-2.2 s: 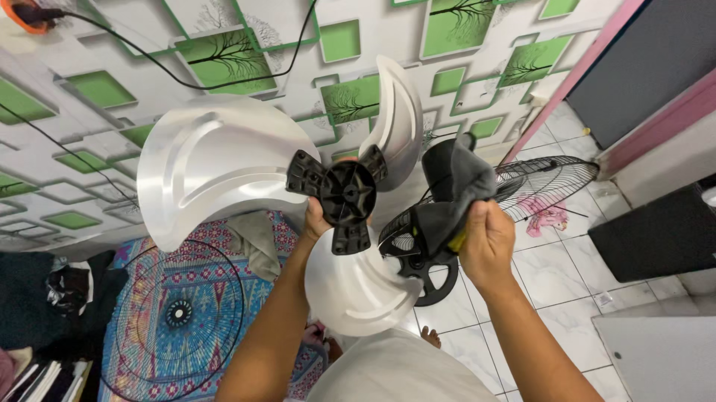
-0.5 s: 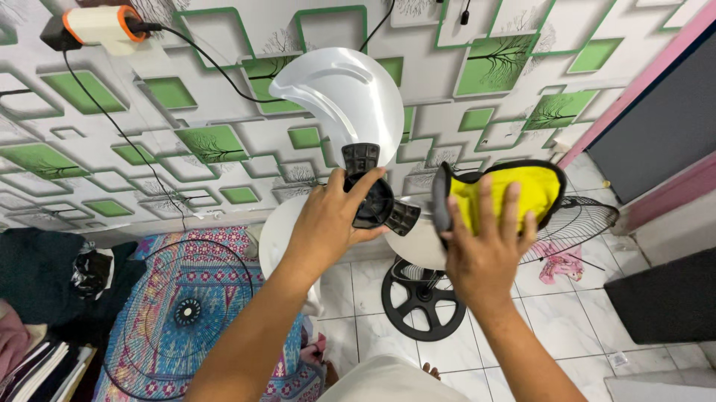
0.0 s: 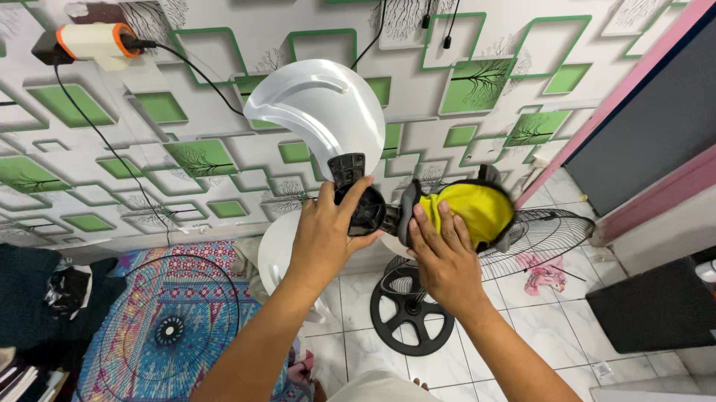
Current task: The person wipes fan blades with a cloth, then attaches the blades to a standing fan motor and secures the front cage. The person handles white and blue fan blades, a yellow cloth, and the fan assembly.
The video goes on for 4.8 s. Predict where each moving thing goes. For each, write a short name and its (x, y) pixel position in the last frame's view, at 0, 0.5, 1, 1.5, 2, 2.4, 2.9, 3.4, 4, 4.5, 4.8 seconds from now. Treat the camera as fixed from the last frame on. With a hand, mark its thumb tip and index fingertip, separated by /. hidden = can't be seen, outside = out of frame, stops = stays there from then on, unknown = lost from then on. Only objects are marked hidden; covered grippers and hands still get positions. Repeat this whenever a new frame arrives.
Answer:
blue and silver three-blade fan propeller: (361, 210) (366, 212) (366, 210) (362, 203) (358, 202) (368, 208) (366, 205) (395, 259) (378, 244) (358, 204) (350, 206)
yellow and grey cloth: (464, 212) (475, 200) (492, 180) (564, 163) (482, 195) (473, 207) (477, 206) (462, 191) (500, 165) (458, 194) (465, 175)
left hand: (380, 236)/(368, 177) (379, 240)/(376, 182) (385, 236)/(375, 177) (387, 228)/(361, 169) (384, 223)/(356, 166) (387, 232)/(373, 173) (397, 219)/(351, 169) (380, 286)/(381, 217) (378, 274)/(389, 221) (378, 231)/(358, 171) (370, 231)/(346, 174)
right hand: (417, 243)/(414, 215) (421, 232)/(410, 208) (479, 187)/(520, 153) (537, 198)/(560, 159) (453, 213)/(469, 184) (436, 220)/(453, 187) (483, 179)/(484, 174) (458, 158)/(450, 147) (529, 138)/(513, 134) (402, 209)/(389, 182) (433, 192)/(427, 158)

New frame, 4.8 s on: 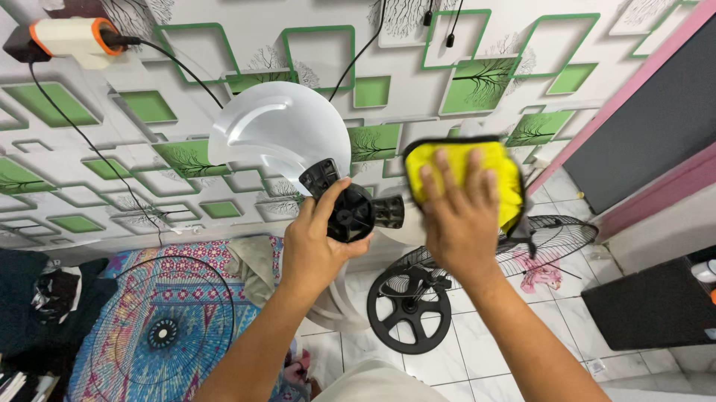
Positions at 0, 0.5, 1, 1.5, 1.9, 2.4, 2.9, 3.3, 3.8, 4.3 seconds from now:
blue and silver three-blade fan propeller: (348, 213) (342, 208) (346, 214) (334, 196) (352, 187) (335, 222) (322, 224) (354, 241) (361, 244) (359, 247)
yellow and grey cloth: (468, 183) (449, 195) (479, 216) (430, 234) (413, 251) (412, 286) (452, 284) (393, 252) (389, 279) (386, 293)
left hand: (368, 239)/(345, 180) (366, 233)/(337, 176) (369, 236)/(341, 180) (334, 237)/(294, 189) (337, 235)/(317, 184) (349, 260)/(346, 198) (339, 256)/(313, 198) (360, 262)/(353, 217) (355, 252)/(358, 217) (359, 274)/(352, 224)
right hand: (433, 200)/(429, 165) (419, 226)/(406, 192) (470, 201)/(487, 176) (420, 242)/(429, 225) (398, 285)/(383, 273) (406, 317)/(389, 304) (468, 278)/(446, 253) (381, 259)/(363, 217) (378, 296)/(345, 266) (389, 294)/(363, 269)

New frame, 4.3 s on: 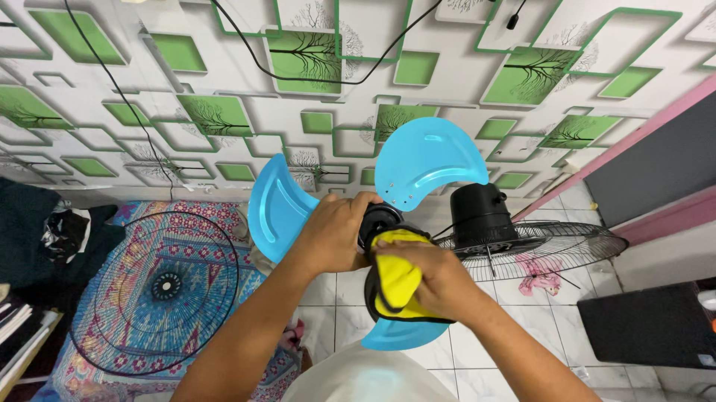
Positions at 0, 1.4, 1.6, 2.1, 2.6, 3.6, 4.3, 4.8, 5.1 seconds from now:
blue and silver three-blade fan propeller: (380, 226) (401, 242) (397, 243) (377, 223) (374, 201) (367, 248) (346, 219) (356, 204) (359, 199)
yellow and grey cloth: (403, 275) (485, 161) (455, 183) (505, 197) (434, 279) (387, 355) (411, 215) (410, 209) (410, 207)
left hand: (376, 252)/(377, 201) (400, 274)/(395, 215) (399, 273)/(389, 215) (385, 250)/(371, 194) (390, 228)/(363, 177) (376, 271)/(357, 229) (365, 240)/(333, 200) (371, 223)/(339, 177) (375, 216)/(343, 173)
right hand: (405, 276)/(383, 248) (457, 191)/(434, 133) (447, 207)/(411, 160) (524, 190)/(518, 165) (415, 261)/(433, 210) (402, 390)/(384, 354) (398, 258)/(394, 222) (397, 236)/(401, 202) (404, 208)/(416, 174)

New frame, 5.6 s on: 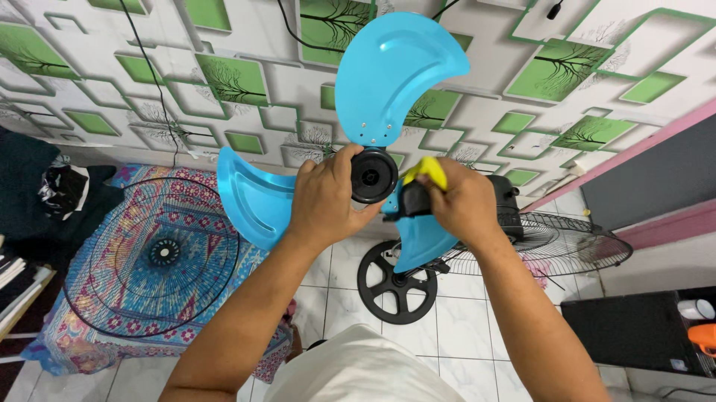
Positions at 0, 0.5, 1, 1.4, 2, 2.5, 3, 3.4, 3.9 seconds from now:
blue and silver three-blade fan propeller: (371, 176) (344, 154) (348, 160) (385, 189) (382, 210) (379, 214) (379, 215) (389, 222) (383, 216)
yellow and grey cloth: (422, 185) (449, 180) (493, 156) (502, 133) (546, 105) (425, 126) (502, 122) (393, 135) (536, 40)
left hand: (383, 199)/(356, 148) (365, 174)/(321, 127) (380, 177)/(326, 144) (382, 228)/(359, 164) (377, 237)/(377, 180) (385, 245)/(375, 183) (390, 246)/(377, 181) (391, 250)/(383, 201) (392, 245)/(378, 185)
right hand: (429, 176)/(430, 165) (432, 219)/(425, 175) (479, 163)/(492, 140) (496, 144)/(505, 115) (552, 124)/(553, 105) (449, 172)/(437, 129) (469, 157)/(486, 122) (403, 186)/(383, 147) (554, 55)/(560, 52)

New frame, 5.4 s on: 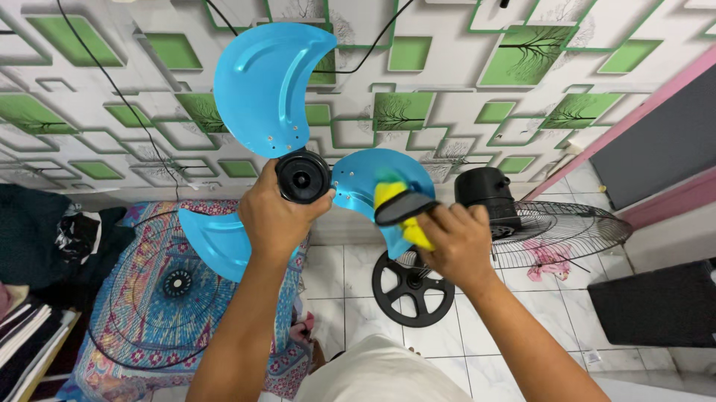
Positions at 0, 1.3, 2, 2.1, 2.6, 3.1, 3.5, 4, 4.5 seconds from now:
blue and silver three-blade fan propeller: (302, 178) (186, 269) (197, 305) (197, 302) (254, 273) (403, 275) (504, 312) (516, 317) (515, 311)
yellow and grey cloth: (405, 212) (326, 240) (277, 227) (268, 219) (256, 234) stops
left hand: (332, 194)/(296, 159) (216, 271)/(169, 257) (219, 315)/(180, 294) (218, 311)/(181, 290) (269, 287)/(239, 253) (401, 292)/(392, 246) (483, 325)/(492, 300) (502, 337)/(503, 296) (467, 332)/(461, 315)
right hand: (415, 248)/(410, 213) (317, 261)/(310, 242) (264, 232)/(268, 221) (258, 228)/(265, 211) (289, 249)/(285, 236) (406, 293)/(407, 273) (522, 336)/(516, 307) (534, 337)/(528, 309) (505, 318)/(511, 301)

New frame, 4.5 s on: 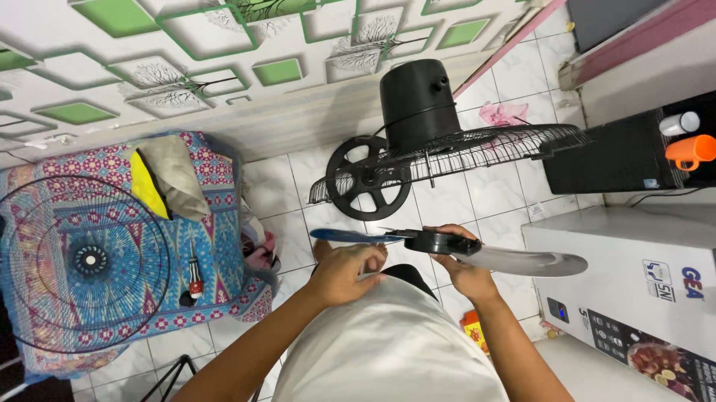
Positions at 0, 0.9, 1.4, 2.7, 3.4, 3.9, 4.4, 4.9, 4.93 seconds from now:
blue and silver three-blade fan propeller: (436, 242) (465, 227) (459, 236) (435, 201) (450, 220) (447, 217) (446, 214) (435, 202) (435, 201)
left hand: (385, 282)/(378, 263) (456, 248)/(444, 214) (431, 244)/(447, 226) (422, 214)/(423, 192) (420, 167)/(422, 167) (421, 170)/(425, 172) (414, 176)/(416, 168) (436, 222)/(425, 192) (436, 220)/(425, 191)
right hand: (427, 252)/(432, 232) (458, 243)/(457, 220) (455, 236)/(454, 226) (436, 211)/(436, 192) (453, 230)/(450, 212) (452, 227)/(448, 210) (448, 224)/(447, 208) (436, 211)/(435, 192) (436, 211)/(435, 192)

